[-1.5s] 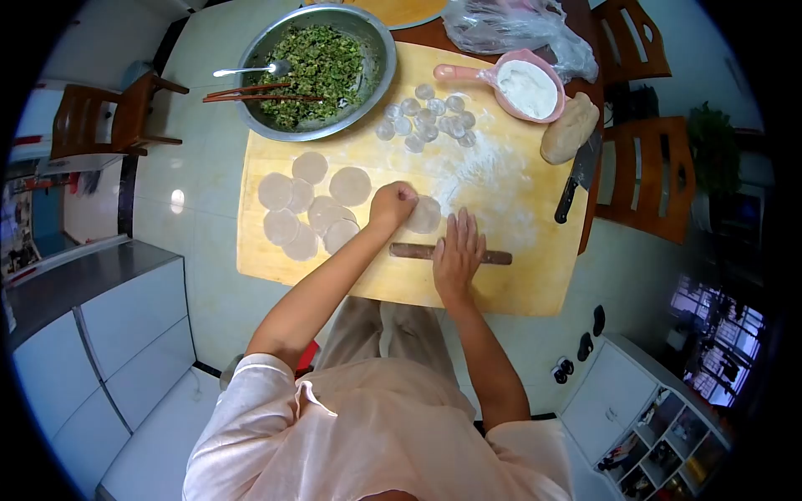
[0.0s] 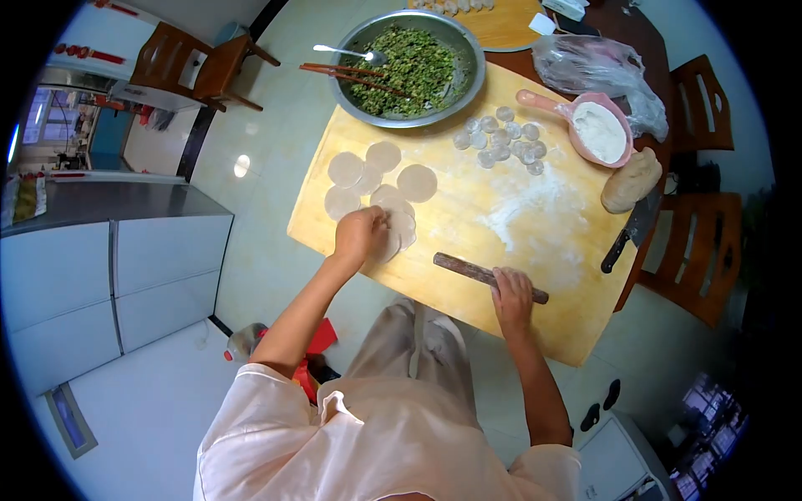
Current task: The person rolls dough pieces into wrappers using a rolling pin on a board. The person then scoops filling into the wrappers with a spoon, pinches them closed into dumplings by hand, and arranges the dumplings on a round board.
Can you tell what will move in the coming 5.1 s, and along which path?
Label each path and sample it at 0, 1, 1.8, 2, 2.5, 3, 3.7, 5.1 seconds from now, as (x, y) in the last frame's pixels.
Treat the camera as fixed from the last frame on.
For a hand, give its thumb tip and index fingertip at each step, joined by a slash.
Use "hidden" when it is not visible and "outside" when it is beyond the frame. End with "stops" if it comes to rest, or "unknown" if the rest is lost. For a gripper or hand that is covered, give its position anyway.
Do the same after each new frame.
wooden rolling pin: (490, 278) (532, 257) (516, 261) (516, 236) (515, 231) (515, 228) (507, 256) (507, 239)
round dough wrapper: hidden (511, 238) (503, 229) hidden hidden hidden (499, 220) (491, 219)
left hand: (385, 228)/(386, 222) (509, 236)/(511, 231) (497, 223)/(497, 220) (498, 222)/(499, 220) (501, 217)/(501, 213) (499, 217)/(499, 210) (493, 210)/(492, 209) (483, 208)/(484, 207)
right hand: (496, 287)/(498, 268) (527, 238)/(540, 215) (517, 245)/(533, 223) (524, 206)/(539, 183) (523, 195)/(539, 175) (527, 190)/(543, 169) (506, 242)/(525, 220) (511, 211)/(530, 189)

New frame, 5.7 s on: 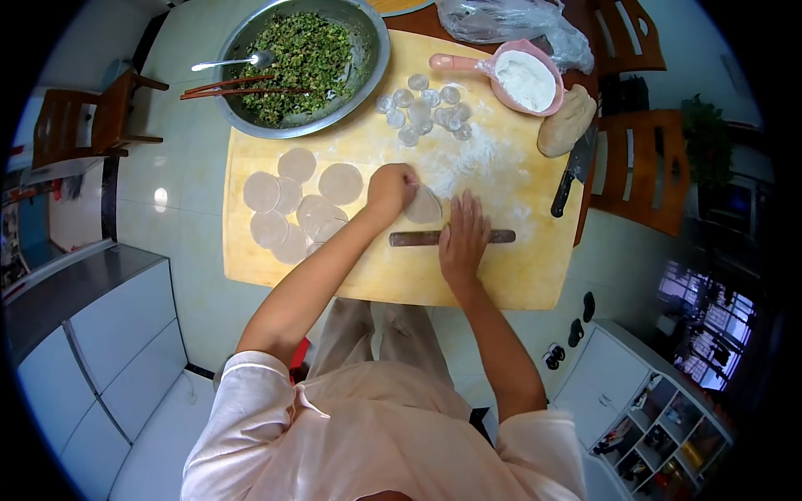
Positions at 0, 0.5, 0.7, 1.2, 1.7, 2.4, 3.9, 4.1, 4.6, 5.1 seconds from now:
wooden rolling pin: (452, 237) (452, 236) (453, 211) (453, 212) (453, 213) (451, 206) (470, 216) stops
round dough wrapper: (424, 204) (422, 201) (427, 196) (423, 195) (425, 198) (426, 189) (353, 189) (344, 204) (125, 216) (120, 129)
left hand: (413, 187)/(413, 185) (412, 184)/(411, 181) (418, 190)/(416, 187) (412, 189)/(411, 186) (418, 191)/(416, 187) (417, 179)/(414, 177) (356, 187)/(345, 189) (333, 178)/(350, 180) (114, 205)/(130, 197) (115, 123)/(130, 110)
right hand: (448, 223)/(458, 195) (445, 226)/(457, 197) (448, 173)/(460, 147) (445, 179)/(458, 154) (445, 183)/(457, 158) (440, 169)/(454, 141) (474, 229)/(480, 210) (471, 214)/(476, 198) (176, 83)/(180, 72) (187, 73)/(193, 69)

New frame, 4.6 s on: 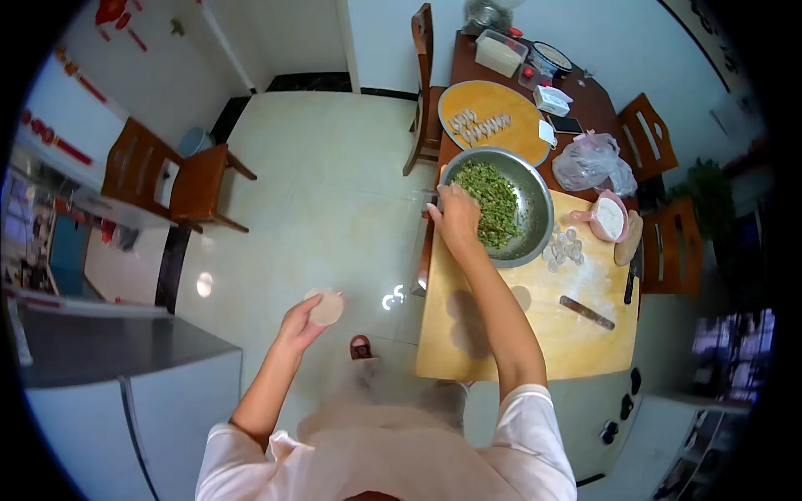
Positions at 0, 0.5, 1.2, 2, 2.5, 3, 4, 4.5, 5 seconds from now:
round dough wrapper: (325, 307) (345, 219) (462, 139) (482, 140) (482, 141) (498, 154) (500, 190) (501, 188) (504, 181)
metal spoon: (430, 192) (441, 201) (459, 217) (458, 173) (453, 163) (461, 192) (487, 191) (488, 185) (489, 182)
left hand: (316, 293)/(329, 289) (343, 210)/(355, 204) (465, 135)/(474, 141) (491, 137)/(492, 148) (491, 139)/(491, 149) (508, 150)/(507, 161) (514, 183)/(510, 199) (515, 182)/(513, 197) (518, 175)/(516, 191)
right hand: (432, 203)/(439, 194) (432, 195)/(435, 193) (493, 183)/(493, 183) (469, 152)/(480, 155) (464, 149)/(471, 152) (469, 178)/(472, 181) (471, 167)/(489, 164) stops

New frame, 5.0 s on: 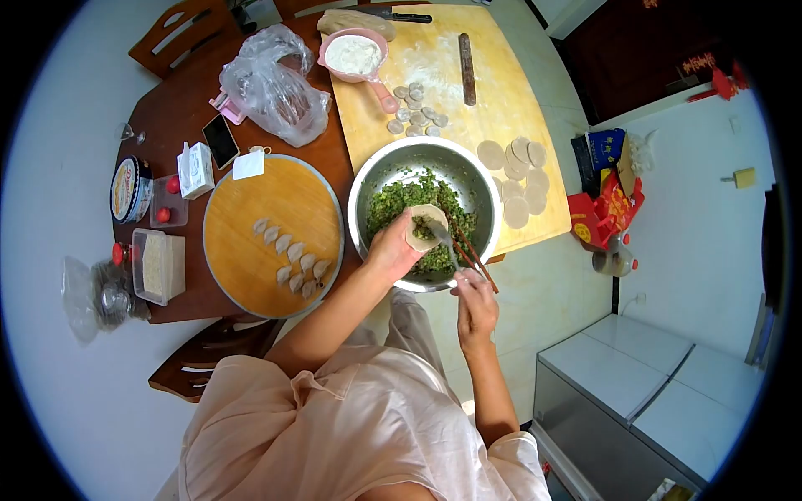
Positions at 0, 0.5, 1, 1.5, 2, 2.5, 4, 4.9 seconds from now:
round dough wrapper: (426, 227) (427, 223) (400, 229) (409, 258) (408, 282) (420, 308) (444, 301) hidden
metal spoon: (450, 249) (433, 251) (441, 261) stops
left hand: (408, 210)/(429, 207) (403, 208)/(423, 207) (381, 213)/(400, 209) (385, 231)/(417, 233) (394, 254)/(422, 253) (422, 301)/(437, 278) (435, 327)/(452, 293) (471, 295)/(479, 277)
right hand: (461, 288)/(457, 273) (441, 288)/(439, 273) (445, 293)/(445, 274) (418, 283)/(429, 280) (422, 303)/(428, 299) (423, 302)/(434, 295) (449, 312)/(435, 267) (481, 277)/(469, 235)

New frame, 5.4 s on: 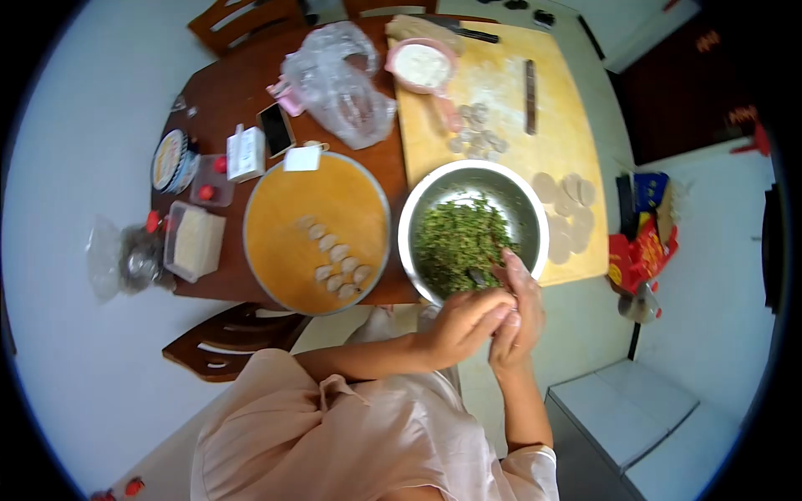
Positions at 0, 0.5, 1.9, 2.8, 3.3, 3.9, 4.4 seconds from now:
round dough wrapper: (559, 249) (559, 249) (559, 249) (561, 249) (562, 245) (469, 230) (415, 260)
metal spoon: (479, 279) (479, 279) (479, 279) (479, 279) (479, 279) (479, 279) (499, 294)
left hand: (502, 310)/(513, 304) (420, 355)/(420, 349) (304, 266)/(304, 261) (311, 270)/(307, 268) (444, 232)/(443, 217) (471, 228)/(475, 218) (415, 252)/(424, 244)
right hand: (516, 305)/(508, 263) (406, 354)/(400, 325) (459, 319)/(457, 303) (573, 258)/(576, 254) (562, 253)/(568, 254) (500, 324)/(512, 305) (507, 316)/(507, 307)

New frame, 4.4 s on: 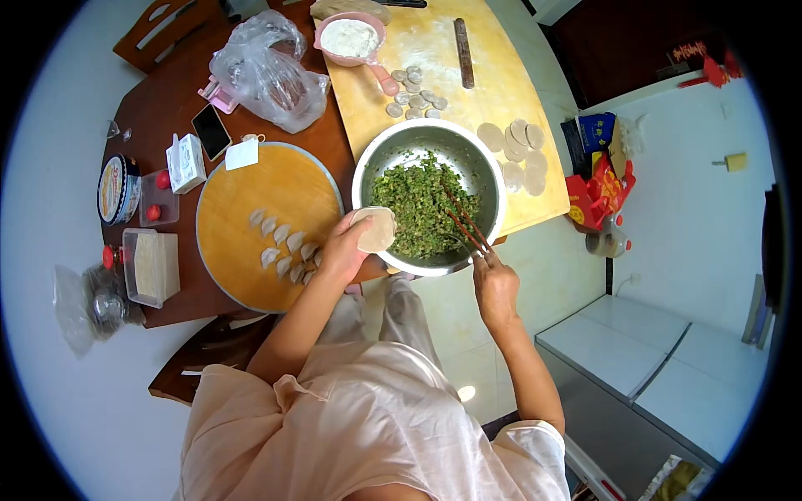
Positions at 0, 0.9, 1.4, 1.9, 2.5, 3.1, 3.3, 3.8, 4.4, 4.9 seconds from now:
round dough wrapper: (373, 229) (377, 219) (442, 217) (418, 205) (379, 205) (357, 271) (374, 268) (362, 272) (400, 230) (425, 259)
metal spoon: (466, 247) (447, 253) (458, 239) (463, 245) (455, 253) (417, 261) (414, 264) (375, 286) (445, 250) (444, 248)
left hand: (371, 220)/(379, 210) (364, 207)/(372, 200) (426, 198)/(442, 198) (400, 188)/(420, 187) (354, 188)/(378, 184) (338, 255)/(352, 251) (354, 249)/(372, 247) (339, 254)/(362, 253) (392, 219)/(401, 210) (427, 248)/(440, 239)
right hand: (480, 266)/(477, 258) (465, 262)/(454, 259) (466, 275)/(469, 254) (478, 281)/(479, 261) (476, 272)/(471, 261) (437, 280)/(432, 268) (435, 285)/(428, 274) (404, 319)/(395, 301) (458, 269)/(457, 253) (436, 275)/(442, 269)

